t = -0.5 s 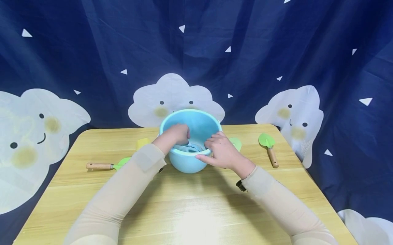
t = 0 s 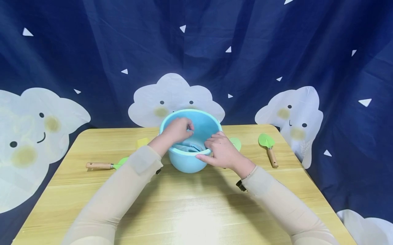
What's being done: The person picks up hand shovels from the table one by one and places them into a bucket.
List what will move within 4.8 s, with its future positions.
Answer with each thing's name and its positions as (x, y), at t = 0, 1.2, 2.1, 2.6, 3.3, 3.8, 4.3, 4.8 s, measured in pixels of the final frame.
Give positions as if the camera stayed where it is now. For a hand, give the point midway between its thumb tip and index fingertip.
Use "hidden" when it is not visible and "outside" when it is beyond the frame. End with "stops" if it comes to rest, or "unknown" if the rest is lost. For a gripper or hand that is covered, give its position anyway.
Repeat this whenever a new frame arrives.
left hand: (192, 132) (158, 118) (129, 129) (121, 136) (112, 148) (109, 158) (108, 165) (106, 167)

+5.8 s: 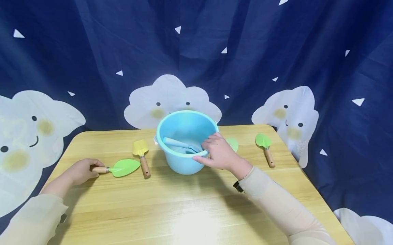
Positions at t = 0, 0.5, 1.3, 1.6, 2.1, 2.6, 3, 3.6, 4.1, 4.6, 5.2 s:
green pointed shovel with wooden handle: (115, 169) (114, 169) (114, 170) (114, 167) (116, 164) (122, 158) (128, 156) (134, 155) (135, 154) (133, 149) (137, 141)
left hand: (98, 172) (97, 172) (96, 172) (95, 168) (99, 162) (111, 153) (119, 148) (130, 143) (132, 141) (129, 135) (134, 124)

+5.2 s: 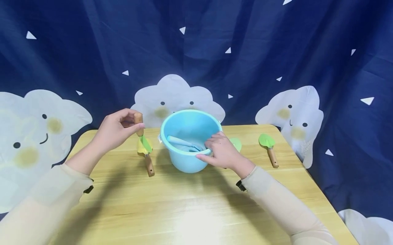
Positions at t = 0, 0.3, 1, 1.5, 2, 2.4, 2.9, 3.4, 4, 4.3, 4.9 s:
green pointed shovel with wooden handle: (142, 138) (146, 131) (150, 116) (154, 112) (166, 112) (175, 115) (182, 123) (187, 130) (191, 137) (194, 139) (195, 141)
left hand: (140, 122) (144, 114) (148, 99) (151, 93) (163, 92) (171, 96) (179, 105) (185, 114) (190, 124) (191, 127) (192, 131)

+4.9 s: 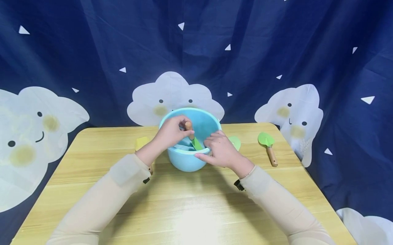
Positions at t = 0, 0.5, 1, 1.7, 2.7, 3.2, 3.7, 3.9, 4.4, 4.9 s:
green pointed shovel with wooden handle: (194, 140) (195, 141) (195, 143) (195, 145) (195, 147) stops
left hand: (191, 130) (190, 132) (191, 137) (190, 144) (190, 149) (190, 149) (191, 149) (190, 149) (191, 149) (188, 141)

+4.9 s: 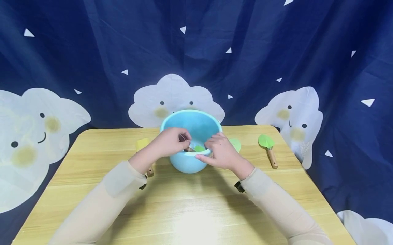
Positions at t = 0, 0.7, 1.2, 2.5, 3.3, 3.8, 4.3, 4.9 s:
yellow square shovel with wooden handle: (143, 145) (143, 145) (143, 145) (143, 145) (146, 156) stops
left hand: (189, 142) (169, 138) (158, 142) (148, 164) (148, 169) stops

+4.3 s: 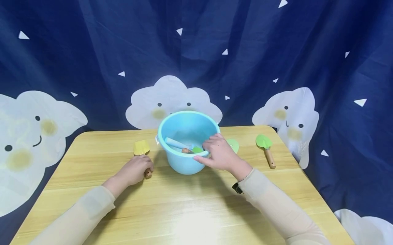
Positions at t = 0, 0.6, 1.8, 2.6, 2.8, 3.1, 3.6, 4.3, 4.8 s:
yellow square shovel with wooden handle: (144, 157) (141, 157) (141, 163) (137, 168) (137, 168) (138, 168) (132, 166) (132, 150) (135, 136)
left hand: (147, 173) (146, 171) (146, 163) (143, 156) (143, 156) (142, 154) (139, 149) (135, 133) (135, 119)

